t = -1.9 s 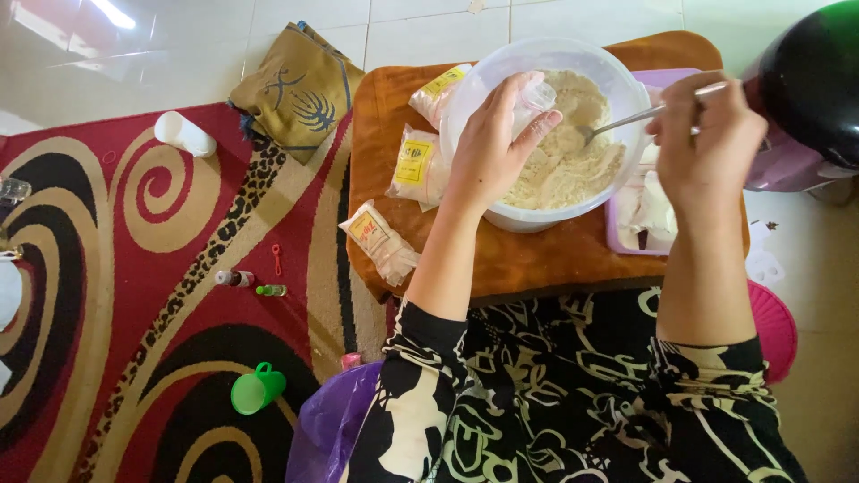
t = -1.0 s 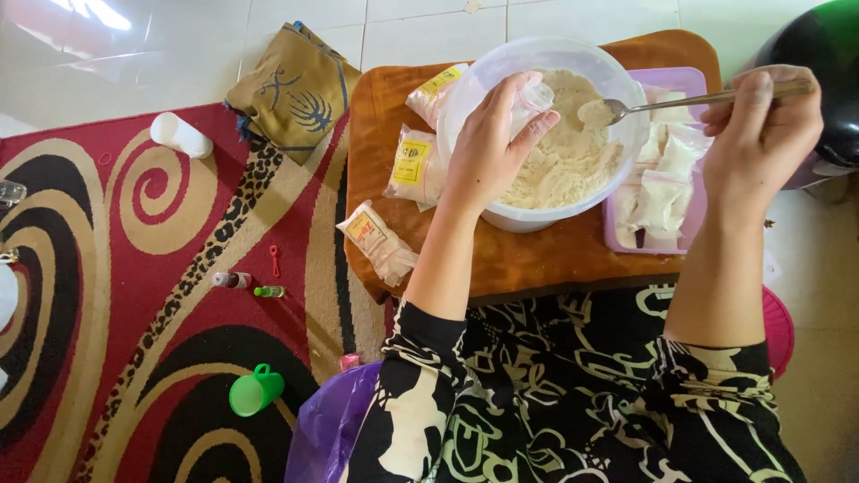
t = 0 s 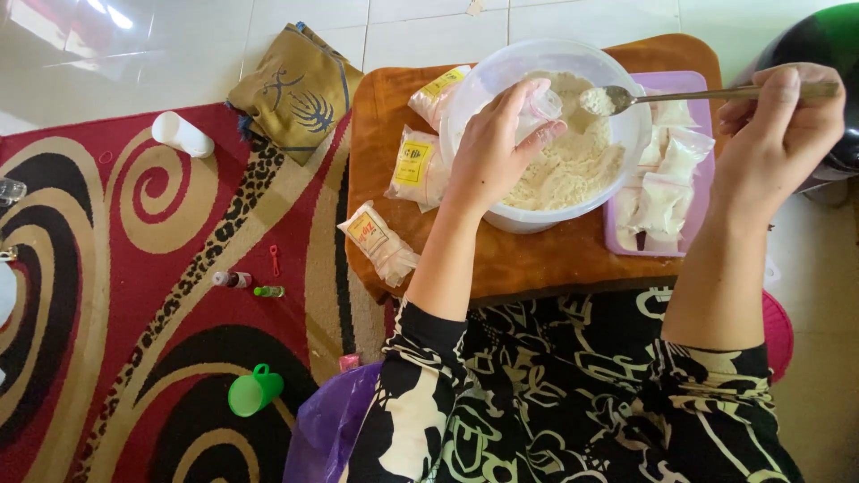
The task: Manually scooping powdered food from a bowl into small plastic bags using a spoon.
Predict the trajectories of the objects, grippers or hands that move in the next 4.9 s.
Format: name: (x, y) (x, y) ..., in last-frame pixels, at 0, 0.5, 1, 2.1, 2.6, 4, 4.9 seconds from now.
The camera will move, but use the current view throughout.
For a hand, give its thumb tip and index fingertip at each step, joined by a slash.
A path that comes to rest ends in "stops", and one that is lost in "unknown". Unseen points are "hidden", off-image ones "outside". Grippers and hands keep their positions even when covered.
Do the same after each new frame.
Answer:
long metal spoon: (690, 95) (598, 131) (625, 107) (672, 102) (684, 96) (653, 95) (624, 94)
small clear plastic bag: (540, 109) (539, 119) (513, 92) (529, 98) (534, 101) (504, 81) (511, 99)
left hand: (562, 126)/(542, 81) (567, 136)/(549, 90) (531, 97)/(516, 75) (547, 110)/(533, 75) (553, 115)/(542, 80) (524, 88)/(510, 68) (554, 120)/(506, 97)
right hand: (791, 75)/(769, 87) (630, 125)/(617, 133) (660, 84)/(653, 92) (752, 84)/(727, 90) (774, 78)/(753, 84) (718, 109)/(676, 134) (651, 83)/(642, 80)

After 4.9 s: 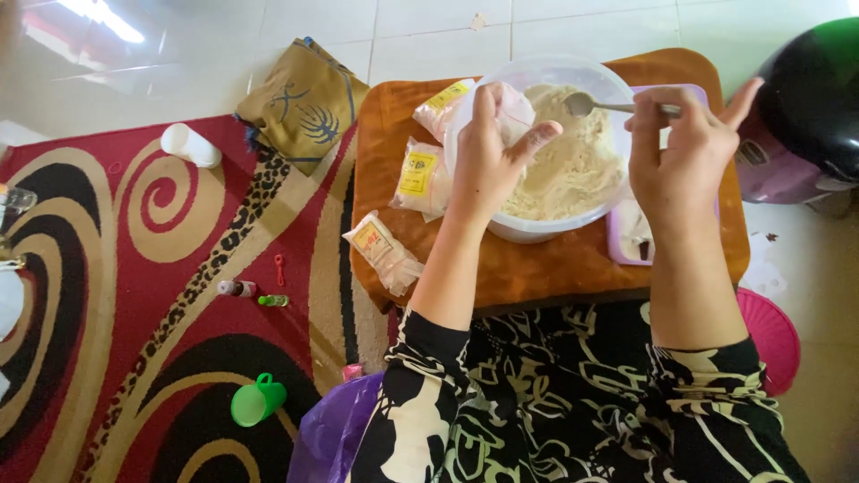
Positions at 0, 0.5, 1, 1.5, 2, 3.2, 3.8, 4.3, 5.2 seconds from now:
long metal spoon: (623, 107) (638, 117) (668, 110) (693, 104) (652, 116) (617, 131) (651, 145) (629, 94) (681, 73)
small clear plastic bag: (513, 113) (516, 114) (527, 116) (551, 138) (550, 140) (535, 127) (549, 122) (508, 89) (520, 117)
left hand: (555, 133)/(509, 110) (552, 134)/(519, 97) (561, 143)/(534, 98) (567, 166)/(551, 103) (555, 165)/(559, 109) (568, 146)/(547, 111) (569, 151)/(562, 128) (534, 105)/(512, 64) (550, 134)/(521, 103)
right hand: (650, 97)/(640, 95) (684, 100)/(665, 109) (737, 96)/(714, 103) (795, 84)/(777, 92) (714, 81)/(695, 99) (684, 135)/(655, 150) (709, 154)/(683, 170) (671, 64)/(669, 68) (793, 40)/(769, 50)

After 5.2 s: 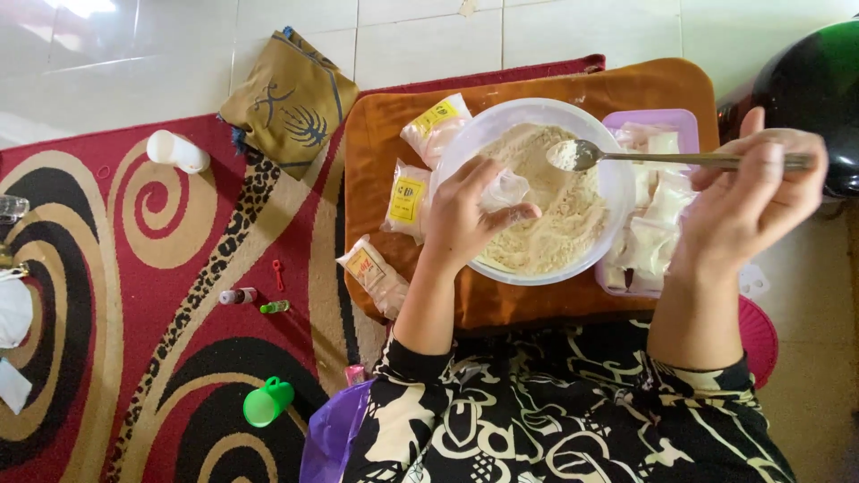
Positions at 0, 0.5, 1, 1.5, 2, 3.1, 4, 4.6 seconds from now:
long metal spoon: (666, 158) (572, 207) (609, 177) (609, 177) (646, 169) (602, 212) (637, 168) (649, 162)
left hand: (535, 215)/(508, 173) (540, 219)/(506, 178) (533, 217)/(490, 150) (536, 218)/(494, 173) (540, 220)/(501, 172) (532, 205)/(506, 163) (539, 214)/(506, 172) (540, 206)/(508, 170)
right hand: (775, 145)/(752, 149) (623, 211)/(603, 235) (659, 166)/(649, 178) (663, 157)/(644, 168) (727, 153)/(703, 157) (694, 249)/(634, 260) (713, 156)/(690, 157) (741, 150)/(716, 158)

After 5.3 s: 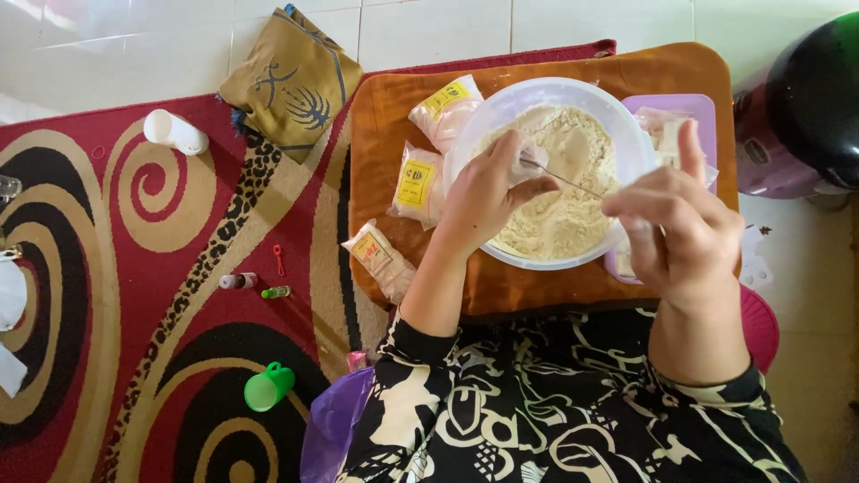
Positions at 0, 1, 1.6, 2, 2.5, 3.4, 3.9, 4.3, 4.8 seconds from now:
long metal spoon: (585, 190) (643, 147) (658, 137) (667, 139) (609, 184) (649, 146) (661, 139) (679, 136) (595, 174)
small clear plastic bag: (528, 160) (512, 153) (518, 157) (530, 162) (524, 159) (515, 153) (517, 155) (530, 162) (527, 158)
left hand: (557, 187)/(521, 162) (545, 173)/(515, 142) (551, 177)/(524, 140) (557, 183)/(526, 126) (551, 180)/(533, 122) (549, 169)/(518, 154) (549, 170)/(517, 152) (554, 186)/(523, 127) (561, 183)/(533, 155)
right hand: (628, 200)/(615, 210) (707, 126)/(680, 137) (751, 118)/(719, 122) (791, 112)/(754, 127) (676, 221)/(649, 217) (717, 129)/(690, 133) (754, 121)/(725, 124) (799, 120)/(767, 128) (647, 175)/(633, 171)

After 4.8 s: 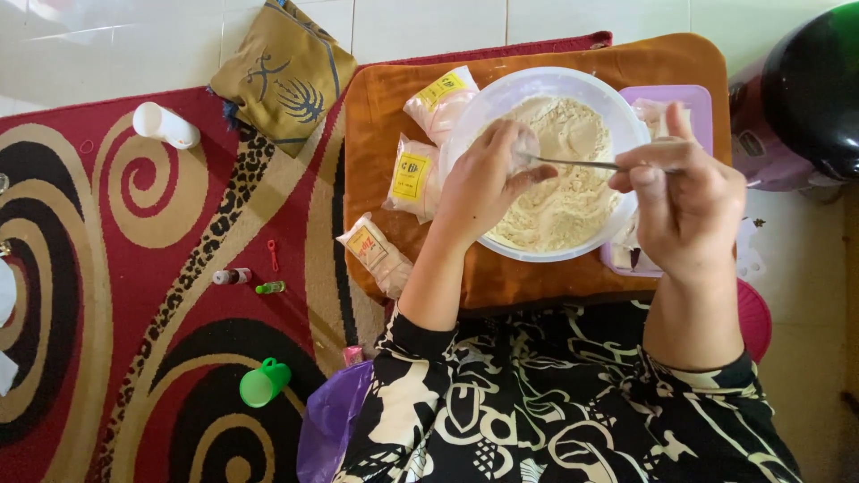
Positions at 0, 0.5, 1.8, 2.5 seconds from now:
long metal spoon: (591, 164) (656, 139) (555, 187) (548, 168)
small clear plastic bag: (522, 149) (528, 137) (488, 130) (488, 133)
left hand: (557, 174)/(528, 147) (543, 156)/(526, 133) (514, 138)/(493, 117) (522, 143)/(498, 130)
right hand: (643, 164)/(629, 161) (783, 180)/(750, 173) (595, 177)/(582, 187) (579, 157)/(570, 169)

